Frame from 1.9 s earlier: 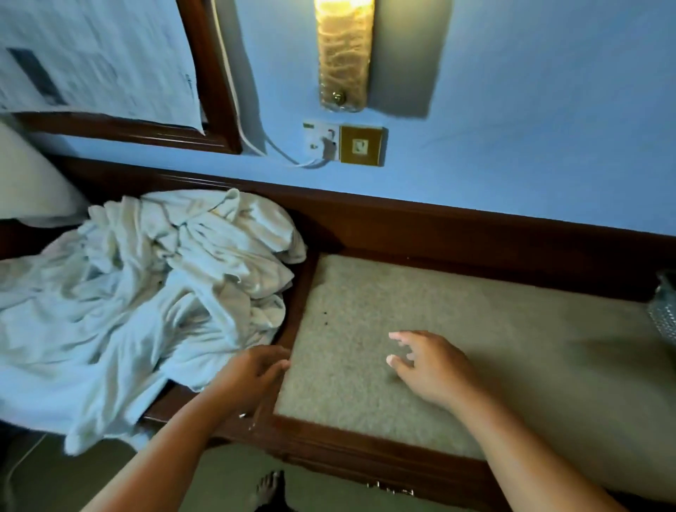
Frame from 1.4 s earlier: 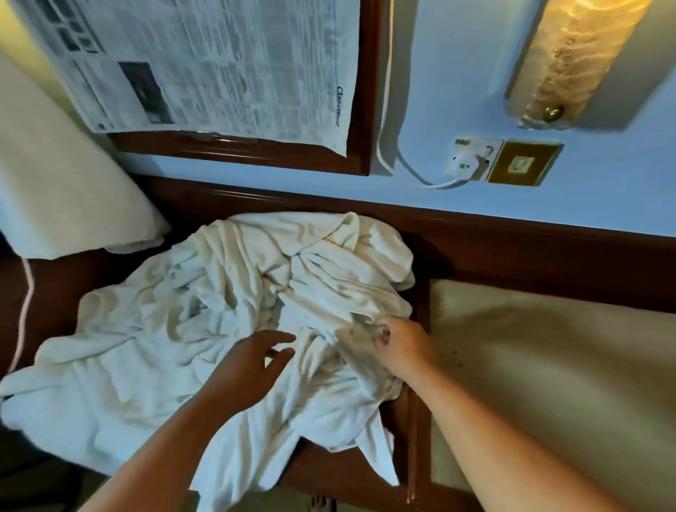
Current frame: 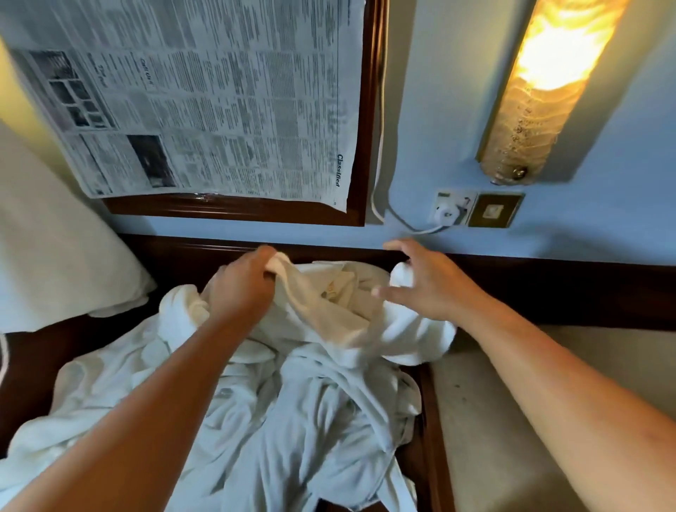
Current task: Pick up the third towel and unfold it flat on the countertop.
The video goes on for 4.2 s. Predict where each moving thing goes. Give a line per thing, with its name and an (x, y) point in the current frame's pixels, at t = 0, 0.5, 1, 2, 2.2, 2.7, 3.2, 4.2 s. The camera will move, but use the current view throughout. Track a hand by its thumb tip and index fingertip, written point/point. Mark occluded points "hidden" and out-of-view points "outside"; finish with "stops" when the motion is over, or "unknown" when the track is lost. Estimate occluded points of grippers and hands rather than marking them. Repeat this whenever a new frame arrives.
white towel: (343, 311) (374, 286) (385, 333) outside outside outside outside outside
left hand: (263, 270)/(273, 258) (248, 299)/(243, 311) (414, 251)/(387, 255) outside outside outside outside outside
right hand: (373, 291)/(383, 248) (487, 181)/(469, 186) (440, 237)/(429, 240) outside outside outside outside outside

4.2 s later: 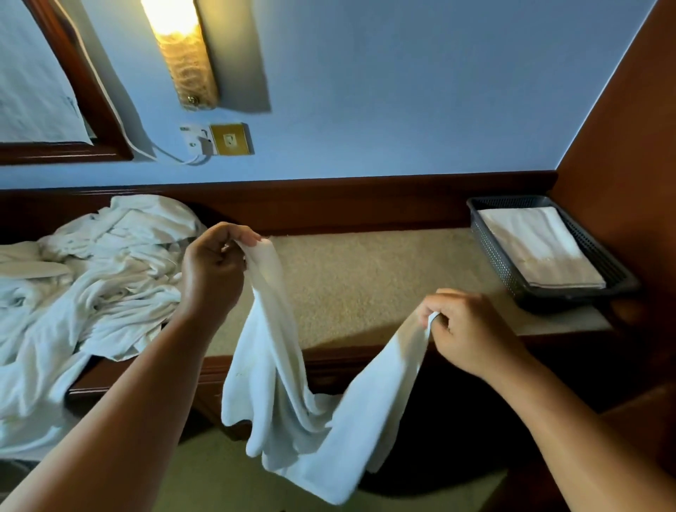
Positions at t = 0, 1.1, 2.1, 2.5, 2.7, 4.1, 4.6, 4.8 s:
white towel: (317, 406) (356, 364) (348, 372) (319, 390) (308, 396) (356, 391) (342, 395) (336, 387)
left hand: (233, 264)/(257, 246) (339, 275)/(330, 247) (264, 336)/(271, 330) (157, 411)/(153, 399) (120, 439)/(115, 436) (351, 326)/(359, 333) (344, 316)/(351, 324) (335, 309)/(342, 316)
right hand: (442, 318)/(429, 324) (368, 271)/(371, 266) (406, 285)/(394, 280) (452, 320)/(453, 320) (447, 325)/(448, 329) (379, 333)/(373, 337) (349, 350)/(343, 343) (347, 388)/(343, 378)

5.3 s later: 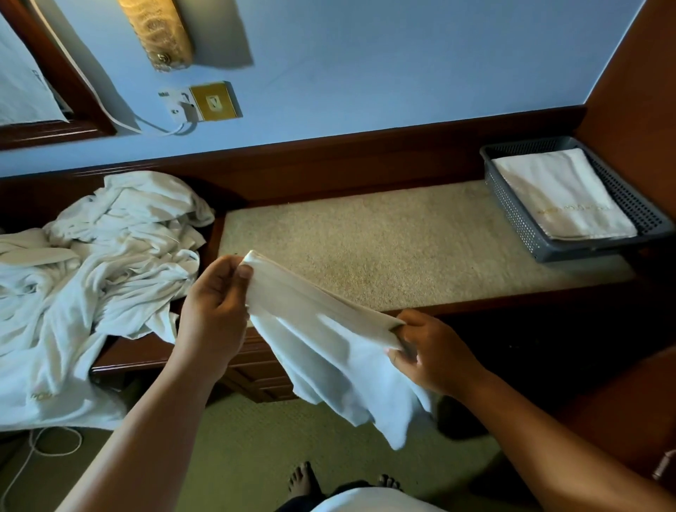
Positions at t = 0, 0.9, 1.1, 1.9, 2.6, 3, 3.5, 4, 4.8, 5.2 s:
white towel: (338, 348) (328, 347) (322, 336) (329, 320) (322, 324) (316, 337) (323, 337) (367, 348) (353, 360) (327, 356)
left hand: (246, 264)/(261, 276) (269, 229)/(288, 233) (253, 221)/(269, 225) (242, 219)/(255, 221) (296, 233)/(309, 242) (297, 230)/(306, 239) (267, 257)/(265, 218) (348, 300)/(350, 296) (340, 295)/(338, 286) (231, 276)/(245, 272)
right hand: (390, 350)/(392, 342) (386, 349)/(402, 357) (385, 345)/(402, 357) (426, 333)/(433, 339) (345, 298)/(360, 285) (323, 294)/(332, 287) (342, 280)/(340, 283) (371, 279)/(375, 288) (399, 344)/(401, 333) (454, 378)/(462, 368)

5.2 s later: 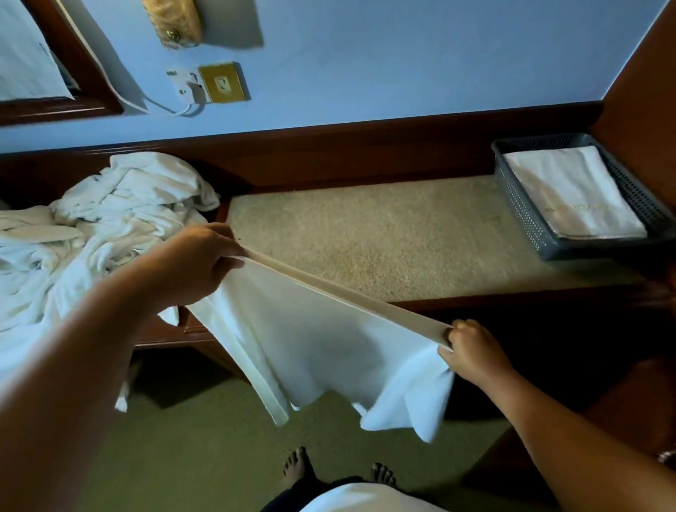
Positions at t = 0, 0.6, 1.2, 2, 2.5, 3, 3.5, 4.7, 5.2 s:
white towel: (327, 343) (325, 303) (331, 246) (337, 241) (336, 240) (338, 244) (337, 223) (335, 244) (341, 249)
left hand: (235, 259)/(248, 256) (171, 252)/(173, 247) (210, 173)/(215, 172) (247, 193)/(246, 191) (337, 201)/(340, 182) (348, 198)/(350, 187) (355, 186)/(348, 191) (345, 188)/(342, 191) (333, 196)/(328, 195)
right hand: (452, 372)/(462, 362) (444, 257)/(466, 257) (425, 165)/(428, 164) (413, 190)/(421, 189) (408, 190)/(409, 188) (409, 189)/(415, 188) (411, 181)/(409, 194) (413, 186)/(418, 181) (433, 178)/(439, 182)

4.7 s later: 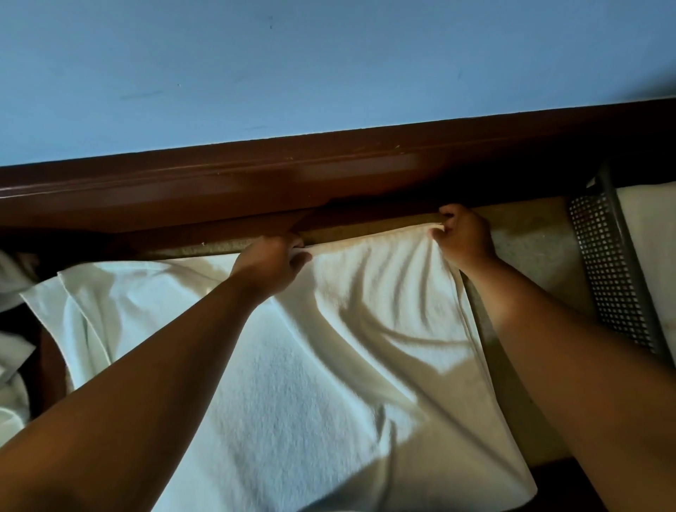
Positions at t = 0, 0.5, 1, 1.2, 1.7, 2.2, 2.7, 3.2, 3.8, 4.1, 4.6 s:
white towel: (301, 375) (312, 378) (315, 378) (303, 376) (291, 375) (264, 364) (267, 357) (245, 408) (263, 441) (281, 440) (304, 447)
left hand: (309, 253)/(302, 254) (285, 273)/(275, 263) (254, 279)/(223, 260) (191, 283)/(143, 254) (115, 385)/(100, 362) (95, 307)/(63, 314) (74, 293)/(45, 286) outside outside outside/(293, 489) outside/(392, 471)
right hand: (433, 229)/(441, 214) (470, 213)/(476, 212) (425, 240)/(417, 215) (328, 283)/(314, 260) (214, 313)/(186, 284) (203, 328)/(180, 279) (210, 326)/(182, 278) (181, 379)/(155, 334) outside/(222, 476) (420, 489)/(425, 441) (493, 454)/(510, 447)

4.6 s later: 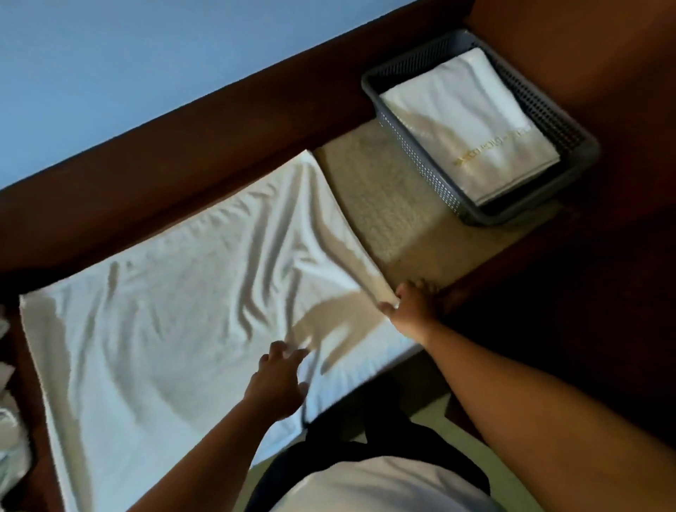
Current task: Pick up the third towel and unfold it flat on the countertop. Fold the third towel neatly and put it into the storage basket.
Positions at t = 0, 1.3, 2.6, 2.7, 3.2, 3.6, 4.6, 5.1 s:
white towel: (217, 338) (223, 325) (230, 316) (232, 316) (236, 327) (241, 326) (241, 326) (229, 319)
left hand: (306, 382)/(306, 346) (308, 388)/(309, 383) (292, 305)/(286, 295) (281, 284)/(273, 268) (270, 292)/(256, 266) (226, 367)/(203, 351) outside outside
right hand: (380, 306)/(399, 300) (417, 328)/(426, 323) (340, 228)/(361, 229) (323, 202)/(345, 203) (314, 170)/(326, 161) (280, 266)/(277, 246) (81, 458)/(41, 461) (70, 436)/(51, 458)

